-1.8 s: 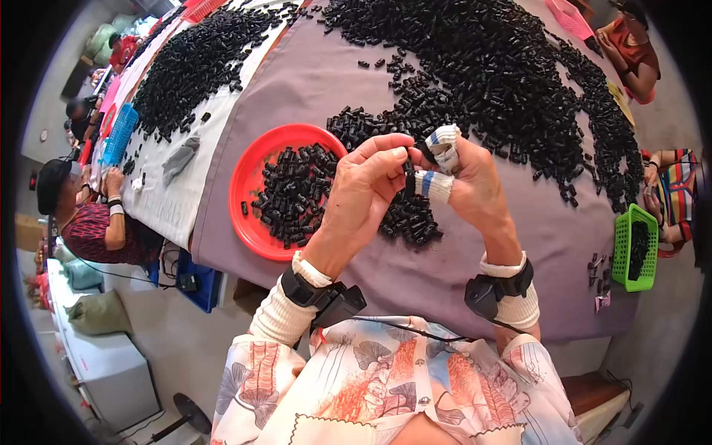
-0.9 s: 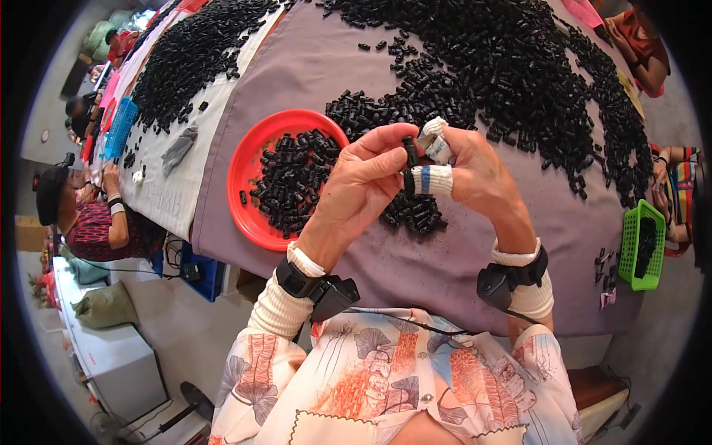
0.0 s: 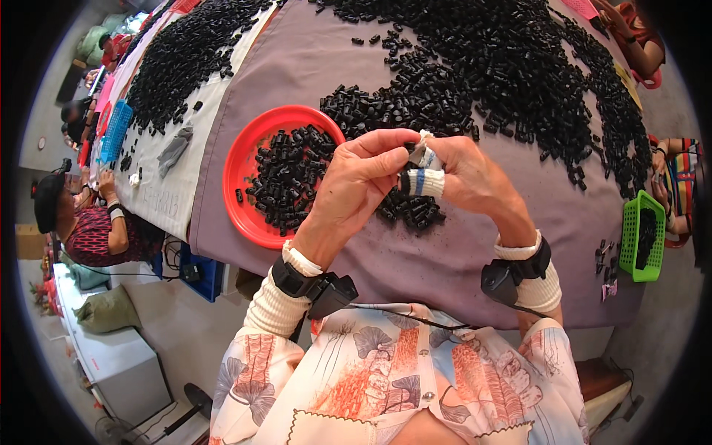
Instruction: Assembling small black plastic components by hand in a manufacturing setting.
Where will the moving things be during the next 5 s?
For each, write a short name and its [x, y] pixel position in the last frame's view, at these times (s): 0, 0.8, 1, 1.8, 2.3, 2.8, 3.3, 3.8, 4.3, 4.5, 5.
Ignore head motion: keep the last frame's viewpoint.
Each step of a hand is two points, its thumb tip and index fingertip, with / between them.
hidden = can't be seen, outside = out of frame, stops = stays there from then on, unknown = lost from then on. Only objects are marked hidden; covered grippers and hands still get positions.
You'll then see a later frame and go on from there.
small blade with cloth-wrapped handle: [425, 157] [428, 155] [428, 159] [434, 151] [424, 157] [422, 159] [423, 157] [432, 153] [449, 149] [455, 153] [428, 146]
right hand: [406, 182]/[423, 170] [408, 189]/[425, 171] [408, 189]/[424, 173] [409, 178]/[423, 163] [402, 190]/[420, 170] [404, 187]/[422, 170] [403, 186]/[420, 168] [407, 175]/[426, 171] [433, 168]/[436, 165] [439, 172]/[444, 171] [401, 175]/[414, 158]

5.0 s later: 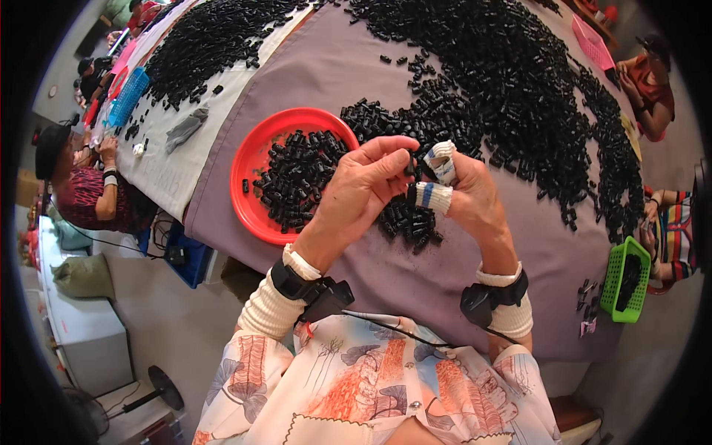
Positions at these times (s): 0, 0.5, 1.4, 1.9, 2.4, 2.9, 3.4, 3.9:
small black plastic component: [412, 164] [418, 159] [418, 163] [422, 170] [421, 174] [424, 178] hidden hidden
left hand: [397, 151]/[413, 142] [398, 148]/[416, 139] [407, 156]/[420, 141] [410, 160]/[425, 147] [412, 161]/[426, 153] [418, 165]/[430, 157] unknown
right hand: [414, 191]/[426, 178] [412, 182]/[425, 170] [418, 184]/[432, 169] [414, 193]/[429, 179] [415, 194]/[429, 186] stops

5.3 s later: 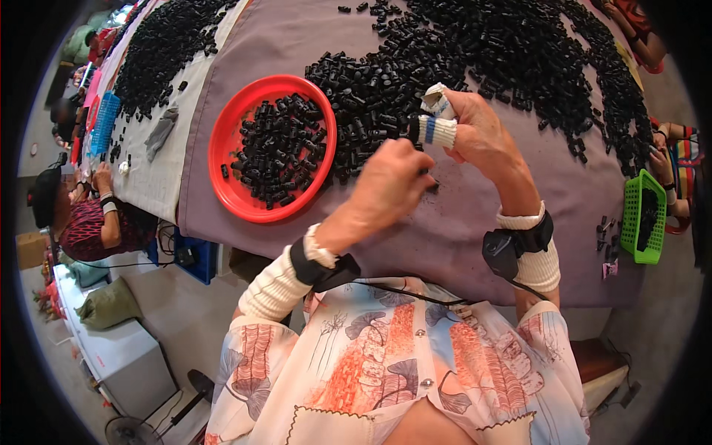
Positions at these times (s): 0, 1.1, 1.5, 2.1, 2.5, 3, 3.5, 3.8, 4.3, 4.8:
small black plastic component: hidden [386, 105] [399, 118] [404, 104] [406, 110] [403, 114] [411, 110] [407, 111] [403, 113] [401, 115]
small blade with cloth-wrapped handle: [441, 107] [440, 101] [444, 97] [441, 100] [442, 105] [441, 106] [445, 104] [446, 104] [441, 105] [424, 110]
left hand: [426, 179]/[428, 164] [365, 105]/[376, 83] [382, 125]/[388, 109] [380, 106]/[398, 100] [381, 103]/[407, 94] [383, 105]/[408, 100] [391, 99]/[414, 89] [383, 104]/[405, 93] stops
right hand: [419, 125]/[427, 122] [402, 121]/[411, 114] [407, 114]/[409, 106] [403, 120]/[405, 88] [409, 129]/[409, 87] [404, 133]/[406, 95] [406, 134]/[406, 93] [408, 134]/[406, 93] [405, 132]/[415, 100] [395, 140]/[415, 127]

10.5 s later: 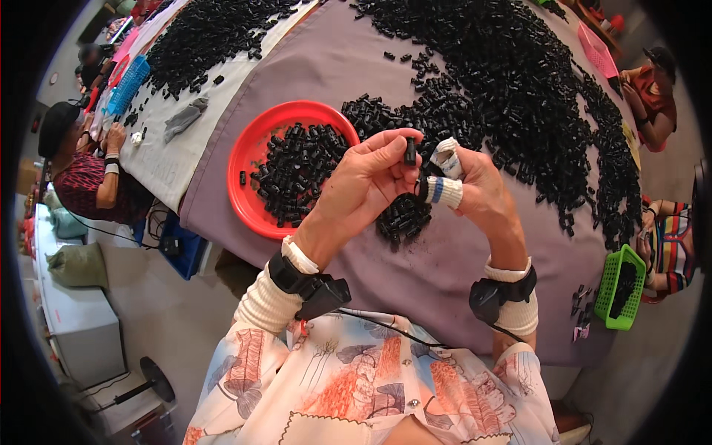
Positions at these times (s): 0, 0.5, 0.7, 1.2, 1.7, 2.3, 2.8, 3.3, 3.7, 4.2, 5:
small black plastic component: [411, 151] [420, 153] [420, 152] [424, 155] [428, 153] [429, 156] [431, 162] [433, 165] [433, 168] [435, 172] [434, 175]
small blade with cloth-wrapped handle: [448, 164] [448, 155] [455, 153] [462, 155] [462, 158] [457, 160] [450, 161] [449, 162] [447, 164] [447, 169] [449, 169]
left hand: [393, 138]/[415, 134] [404, 138]/[423, 133] [403, 135]/[420, 130] [410, 134]/[427, 131] [414, 136]/[431, 135] [416, 143]/[432, 136] [416, 145]/[433, 140] [423, 149]/[439, 144] [424, 147]/[439, 145] [428, 154]/[443, 152] [427, 156]/[442, 153]
right hand: [419, 185]/[436, 176] [416, 177]/[437, 172] [421, 175]/[437, 168] [429, 169]/[439, 160] [429, 171]/[440, 165] [433, 175]/[439, 170] [422, 183]/[437, 173] [422, 187]/[440, 179] [421, 187]/[438, 178] [424, 190]/[438, 185] [422, 195]/[438, 185]

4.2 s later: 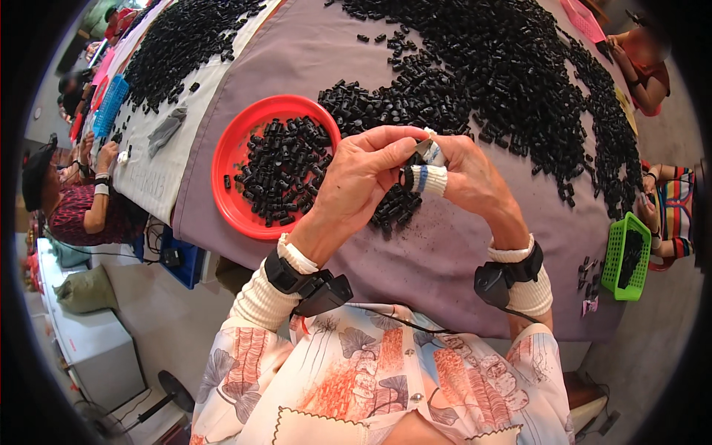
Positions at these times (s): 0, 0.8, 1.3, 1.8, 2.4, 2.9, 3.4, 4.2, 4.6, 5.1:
small black plastic component: [416, 156] [416, 160] [415, 155] [417, 149] [379, 154] hidden hidden hidden hidden hidden
small blade with cloth-wrapped handle: [431, 151] [432, 151] [435, 152] [435, 145] [430, 145] [440, 138] [452, 145] [429, 145] [431, 149] [431, 151]
left hand: [406, 138]/[423, 134] [406, 140]/[423, 135] [403, 139]/[422, 135] [410, 147]/[419, 136] [372, 138]/[385, 129] [317, 147]/[316, 132] [404, 178]/[414, 173] [373, 142]/[387, 127] [369, 136]/[389, 126] [381, 141]/[400, 128]
right hand: [407, 175]/[422, 169] [405, 181]/[423, 169] [405, 180]/[421, 169] [404, 176]/[423, 163] [403, 172]/[417, 162] [415, 156]/[431, 162] [431, 156]/[445, 165] [394, 166]/[409, 159] [392, 174]/[405, 157] [397, 169]/[410, 154]

